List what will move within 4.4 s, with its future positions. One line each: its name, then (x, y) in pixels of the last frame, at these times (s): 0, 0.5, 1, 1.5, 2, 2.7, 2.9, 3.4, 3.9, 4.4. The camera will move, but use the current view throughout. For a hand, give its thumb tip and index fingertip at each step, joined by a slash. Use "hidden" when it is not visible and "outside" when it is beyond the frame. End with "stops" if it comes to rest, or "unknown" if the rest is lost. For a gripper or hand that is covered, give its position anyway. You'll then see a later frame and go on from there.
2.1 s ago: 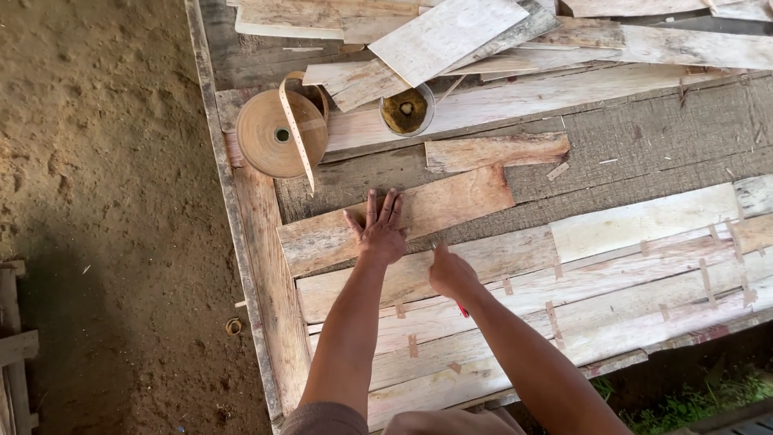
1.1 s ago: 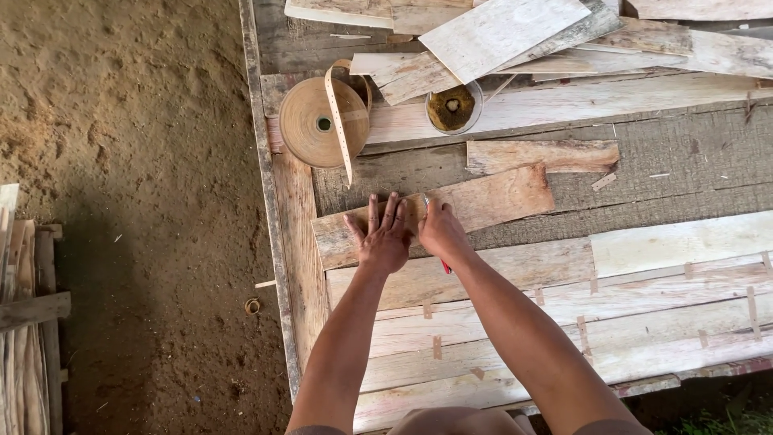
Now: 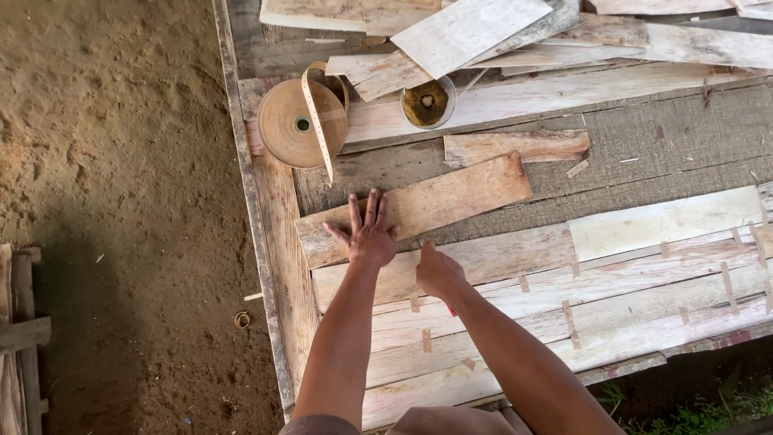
red utility knife: (441, 280) (422, 228) (421, 228) (427, 242) (434, 276) (394, 243) (391, 238) (390, 238) (392, 235) (399, 254)
left hand: (394, 226)/(384, 195) (395, 225)/(384, 195) (395, 227)/(384, 197) (393, 227)/(384, 197) (395, 225)/(384, 195) (362, 231)/(349, 200) (363, 237)/(349, 203) (364, 236)/(357, 205) stops
right hand: (422, 263)/(430, 250) (405, 212)/(411, 207) (404, 212)/(410, 205) (405, 230)/(415, 221) (419, 258)/(424, 248) (380, 226)/(386, 220) (377, 224)/(382, 216) (375, 221)/(382, 209) (377, 224)/(384, 211) (381, 243)/(389, 223)

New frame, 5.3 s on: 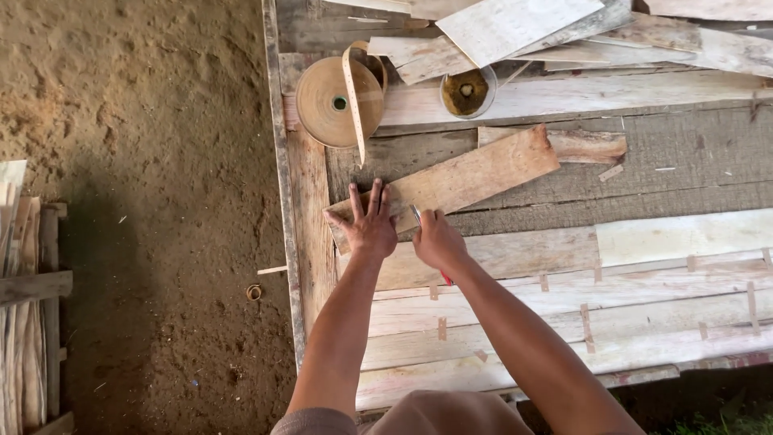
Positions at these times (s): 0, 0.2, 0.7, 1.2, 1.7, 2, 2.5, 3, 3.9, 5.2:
orange-brown wood veneer strip: (443, 188) (445, 186) (444, 185) (445, 187) (443, 190) (444, 186) (445, 184) (445, 184) (443, 187) (471, 205)
red utility knife: (432, 247) (420, 224) (418, 219) (426, 238) (434, 266) (441, 273) (420, 219) (419, 218) (467, 253) (533, 240)
left hand: (393, 217)/(385, 189) (393, 219)/(387, 189) (392, 217)/(388, 189) (394, 219)/(387, 189) (393, 217)/(385, 188) (394, 216)/(385, 188) (394, 218)/(386, 188) (396, 216)/(387, 188) (399, 220)/(384, 182) (473, 252)/(461, 205)
right hand: (418, 231)/(423, 225) (407, 207)/(411, 202) (401, 206)/(408, 195) (408, 225)/(417, 215) (420, 249)/(424, 237) (421, 262)/(425, 245) (405, 203)/(409, 197) (402, 206)/(408, 199) (447, 251)/(455, 238) (519, 217)/(539, 217)

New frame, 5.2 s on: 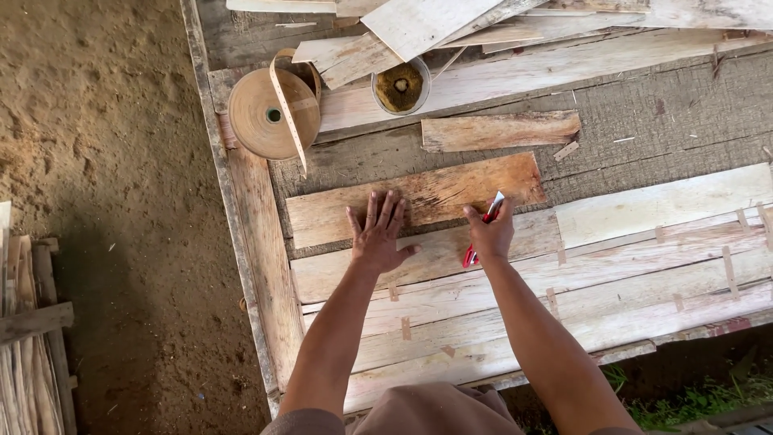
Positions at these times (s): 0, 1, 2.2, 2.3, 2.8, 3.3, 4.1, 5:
red utility knife: (484, 227) (481, 229) (402, 210) (389, 208) (383, 209) (390, 207) (539, 203) (529, 213)
left hand: (421, 247)/(405, 201) (441, 251)/(432, 198) (330, 217)/(290, 194) (328, 219)/(289, 197) (311, 202)/(276, 195) (313, 206)/(288, 188) (384, 212)/(373, 177) (380, 236)/(357, 192)
right hand: (468, 206)/(489, 202) (467, 209)/(483, 207) (385, 209)/(393, 185) (369, 209)/(379, 183) (364, 209)/(375, 185) (371, 212)/(378, 186) (513, 190)/(530, 174) (503, 205)/(526, 181)

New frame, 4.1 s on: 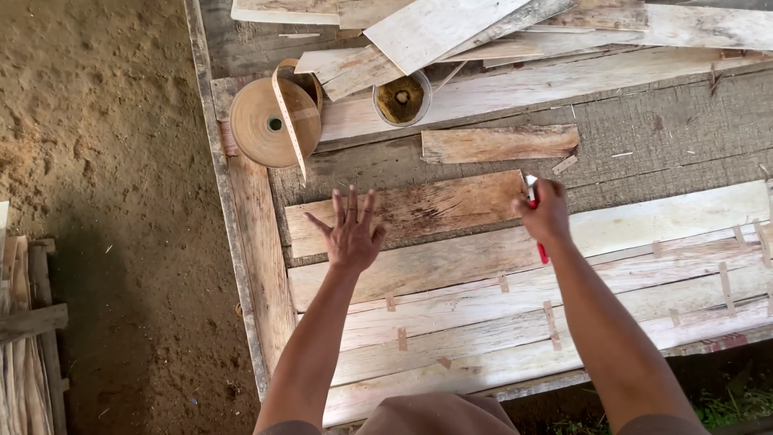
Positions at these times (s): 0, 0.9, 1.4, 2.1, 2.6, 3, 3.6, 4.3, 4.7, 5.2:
orange-brown wood veneer strip: (408, 213) (405, 218) (400, 223) (398, 223) (400, 223) (398, 226) (401, 225) (408, 226) (401, 218) (398, 221)
red utility knife: (537, 217) (527, 227) (523, 232) (527, 231) (549, 229) (533, 239) (517, 319) (555, 343) (544, 320) (432, 280)
left hand: (384, 223)/(373, 188) (378, 247)/(356, 203) (372, 251)/(354, 207) (370, 251)/(351, 209) (369, 250)/(351, 208) (369, 248)/(349, 207) (382, 288)/(363, 247) (394, 268)/(359, 236) (329, 248)/(317, 224) (307, 234)/(302, 203)
right hand: (512, 204)/(529, 188) (502, 218)/(525, 195) (496, 226)/(521, 203) (502, 223)/(520, 204) (528, 214)/(541, 204) (508, 222)/(530, 218) (513, 298)/(522, 287) (544, 330)/(542, 309) (530, 303)/(530, 283) (411, 270)/(425, 249)

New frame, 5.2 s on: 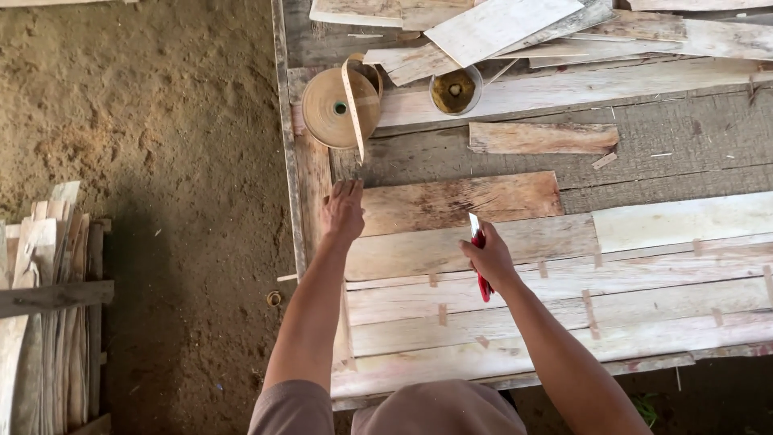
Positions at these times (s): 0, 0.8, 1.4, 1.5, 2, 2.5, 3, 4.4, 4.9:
orange-brown wood veneer strip: (447, 204) (462, 169) (455, 179) (456, 178) (450, 178) stops
red utility knife: (479, 256) (471, 208) (405, 209) (404, 208) (399, 211) (401, 233) (401, 255) (402, 213) (402, 214)
left hand: (362, 210)/(360, 182) (375, 194)/(378, 196) (386, 216)/(378, 176) (385, 215)/(379, 176) (375, 198)/(377, 173) stops
right hand: (461, 245)/(473, 228) (452, 190)/(468, 182) (393, 191)/(400, 194) (391, 189)/(397, 193) (382, 192)/(391, 196) (382, 211)/(395, 218) (386, 234)/(396, 237) (386, 194)/(395, 198) (388, 191)/(396, 196)

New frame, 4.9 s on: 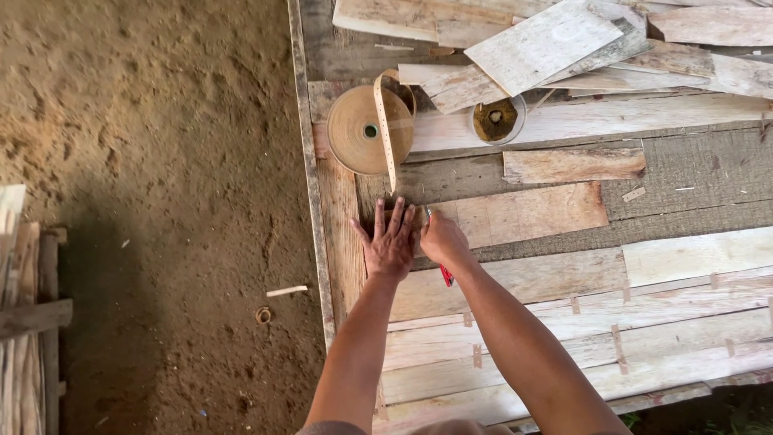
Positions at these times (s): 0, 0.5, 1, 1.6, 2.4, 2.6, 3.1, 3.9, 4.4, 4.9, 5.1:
orange-brown wood veneer strip: (490, 219) (494, 219) (499, 217) (496, 218) (498, 221) (501, 217) (505, 221) (531, 235) (544, 221) (556, 220) (553, 218)
red utility knife: (438, 249) (437, 247) (438, 254) (439, 277) (442, 298) (446, 307) (494, 268) (482, 219) (513, 221) (493, 229) (487, 230)
left hand: (414, 233)/(413, 206) (414, 230)/(413, 203) (415, 229)/(413, 204) (413, 231)/(411, 204) (413, 229)/(411, 202) (413, 230)/(409, 203) (431, 267)/(427, 215) (434, 245)/(423, 221) (448, 232)/(423, 225) (466, 232)/(439, 232) (464, 232)/(436, 232)
right hand: (425, 224)/(430, 227) (425, 224)/(430, 226) (418, 237)/(428, 237) (426, 256)/(432, 256) (428, 274)/(435, 275) (432, 284)/(437, 286) (485, 271)/(486, 246) (482, 229)/(476, 217) (511, 218)/(507, 201) (478, 233)/(492, 231) (474, 229)/(485, 231)

